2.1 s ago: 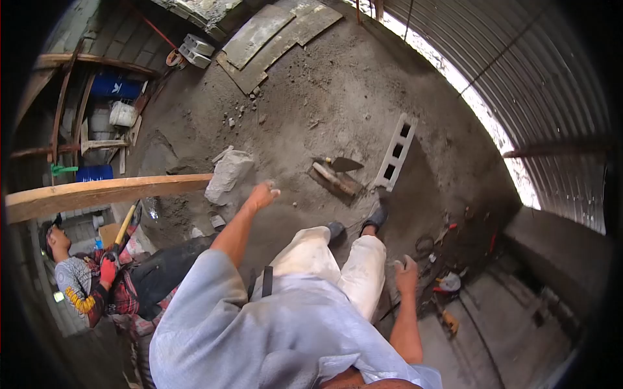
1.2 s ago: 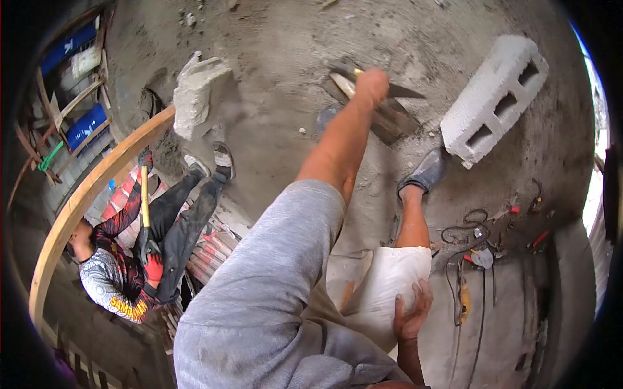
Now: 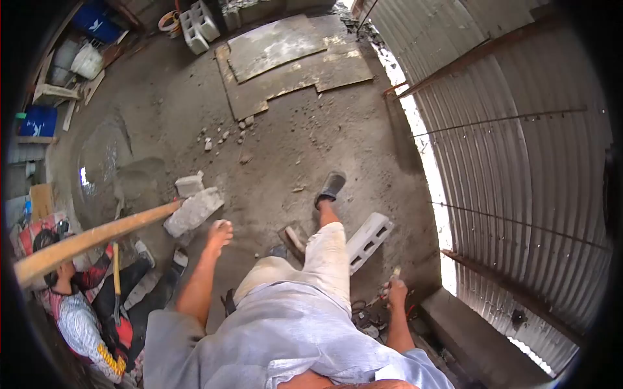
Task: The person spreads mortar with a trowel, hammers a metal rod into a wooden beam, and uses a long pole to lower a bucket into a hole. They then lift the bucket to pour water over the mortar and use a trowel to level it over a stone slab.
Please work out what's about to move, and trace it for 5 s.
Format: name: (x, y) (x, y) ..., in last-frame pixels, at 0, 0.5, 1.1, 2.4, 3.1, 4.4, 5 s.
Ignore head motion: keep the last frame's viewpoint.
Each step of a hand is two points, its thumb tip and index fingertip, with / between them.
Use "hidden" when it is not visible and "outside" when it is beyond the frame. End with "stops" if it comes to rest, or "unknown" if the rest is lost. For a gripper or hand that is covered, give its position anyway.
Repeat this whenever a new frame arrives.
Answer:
pointed masonry trowel: (397, 269) (415, 153) (403, 49) (352, 17) (344, 7) (344, 4) (346, 0)
left hand: (229, 221)/(229, 221) (260, 158)/(251, 158) (321, 44)/(317, 47) (345, 6)/(343, 10) unknown
right hand: (392, 276)/(387, 280) (418, 160)/(415, 168) (408, 60)/(405, 66) (349, 21)/(353, 24) (345, 12)/(347, 15) (345, 8)/(348, 11) (345, 7)/(348, 10)

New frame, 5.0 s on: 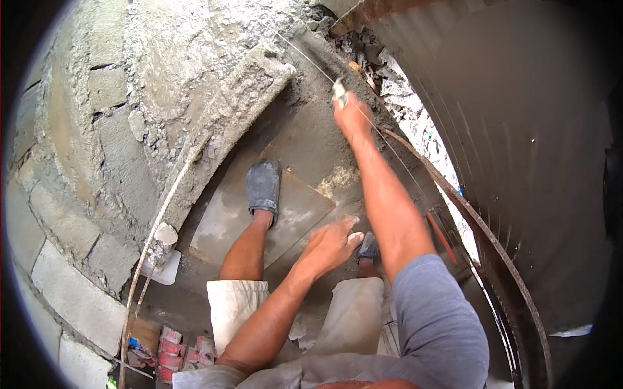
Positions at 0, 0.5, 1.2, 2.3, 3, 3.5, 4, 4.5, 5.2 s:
pointed masonry trowel: (326, 66) (346, 56) (359, 163) (395, 107) (353, 115) (343, 190) (332, 225) (332, 225) hidden
left hand: (358, 232)/(350, 221) (357, 230)/(349, 218) (361, 233)/(352, 218) (362, 240)/(354, 228) (362, 237)/(356, 225) (334, 268)/(329, 260) unknown
right hand: (334, 100)/(344, 102) (339, 92)/(349, 90) (362, 186)/(365, 188) (373, 129)/(375, 136) (354, 141)/(362, 146) (384, 239)/(392, 228) (447, 388)/(451, 379) (387, 377)/(385, 373) (331, 383)/(327, 382)

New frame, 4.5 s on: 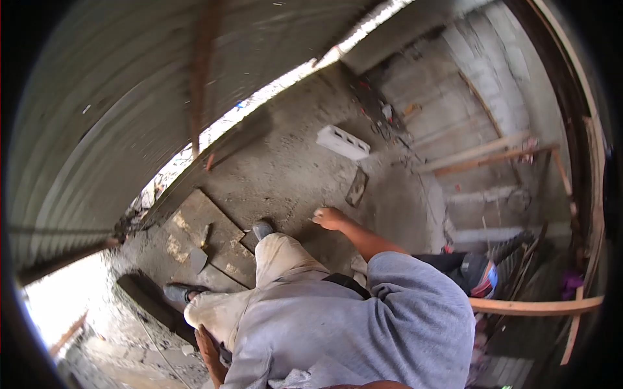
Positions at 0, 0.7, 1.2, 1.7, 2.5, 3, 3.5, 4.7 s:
long steel rebar rod: hidden (438, 92) (438, 92) (438, 92) (438, 92) (462, 125) (427, 106) (418, 107)
claw hammer: (402, 162) (402, 162) (402, 162) (402, 162) (402, 162) (402, 162) (402, 162) (439, 186)
left hand: (201, 321)/(199, 319) (243, 218)/(234, 215) (271, 136)/(265, 137) (368, 131)/(361, 130) (458, 125)/(452, 128) (472, 120)/(470, 116) (466, 106)/(463, 109) (438, 99)/(439, 105)
right hand: (312, 218)/(316, 216) (378, 260)/(376, 264) (392, 235)/(387, 240) (401, 249)/(397, 251) (437, 216)/(432, 218) (455, 204)/(451, 208) (435, 185)/(434, 187) (444, 188)/(444, 190)

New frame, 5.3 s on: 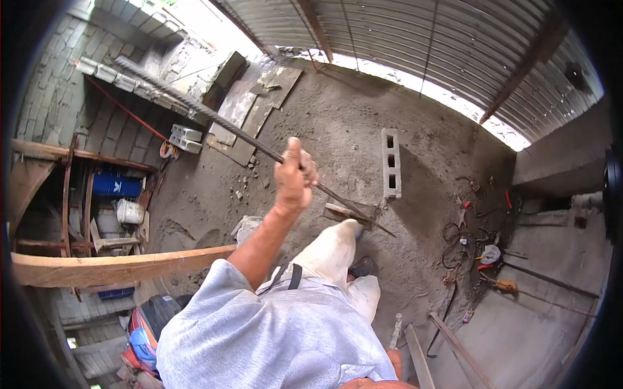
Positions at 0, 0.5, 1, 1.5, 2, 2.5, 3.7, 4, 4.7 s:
long steel rebar rod: (261, 148) (182, 175) (161, 166) (147, 129) (174, 79) (192, 28) (232, 17) (232, 15) (247, 21)
claw hammer: (396, 333) (372, 261) (333, 163) (328, 91) (284, 53) hidden hidden hidden (214, 25)
left hand: (289, 138)/(301, 163) (158, 125)/(169, 133) (136, 111)/(143, 112) (138, 60)/(140, 61) (155, 33)/(155, 34) (162, 4)/(162, 4) (189, 3)/(190, 3) (189, 3)/(190, 3) (186, 9)/(188, 6)
right hand: (382, 348)/(382, 350) (380, 302)/(383, 306) (330, 178)/(336, 181) (327, 95)/(336, 94) (282, 57)/(285, 55) (264, 55)/(268, 54) (216, 49)/(219, 49) (213, 48)/(215, 48) (208, 29)/(212, 28)

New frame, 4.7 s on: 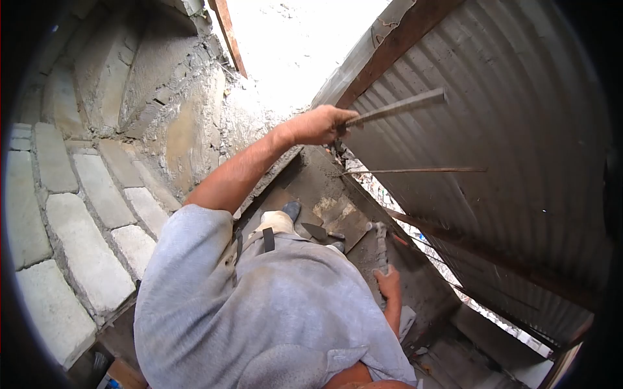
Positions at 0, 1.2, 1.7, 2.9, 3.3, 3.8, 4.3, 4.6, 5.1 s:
long steel rebar rod: (358, 120) (374, 58) (366, 50) (380, 46) (381, 40) (385, 36) (383, 38) stops
claw hammer: (383, 253) (481, 26) (494, 49) (506, 100) hidden hidden hidden (500, 35) (512, 29)
left hand: (346, 124)/(361, 121) (394, 47)/(388, 48) (386, 40)/(380, 42) (402, 36)/(392, 41) (404, 31)/(394, 37) (404, 29)/(395, 32) (403, 32)/(393, 34) (398, 34)/(387, 36) (399, 32)/(388, 35)
right hand: (375, 269)/(381, 268) (504, 55)/(520, 60) (506, 64)/(516, 70) (489, 119)/(498, 115) (571, 61)/(572, 65) unknown

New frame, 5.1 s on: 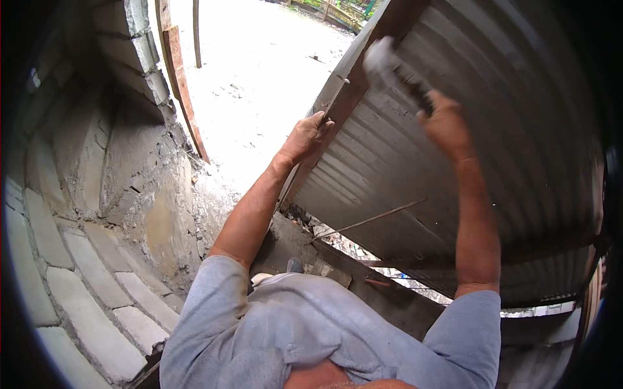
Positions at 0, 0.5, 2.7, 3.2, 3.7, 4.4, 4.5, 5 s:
long steel rebar rod: (318, 126) (315, 126) (310, 120) stops
claw hammer: (412, 88) (393, 108) (501, 43) (504, 41) (510, 34) (393, 78) (407, 73) (407, 74)
left hand: (332, 119)/(325, 122) (327, 118)/(320, 121) (321, 115)/(313, 119) stops
right hand: (423, 101)/(430, 99) (408, 128)/(416, 119) (462, 46)/(466, 52) (469, 49)/(469, 58) (474, 37)/(476, 35) (425, 84)/(429, 74) (425, 94)/(429, 79) (424, 85)/(431, 74)

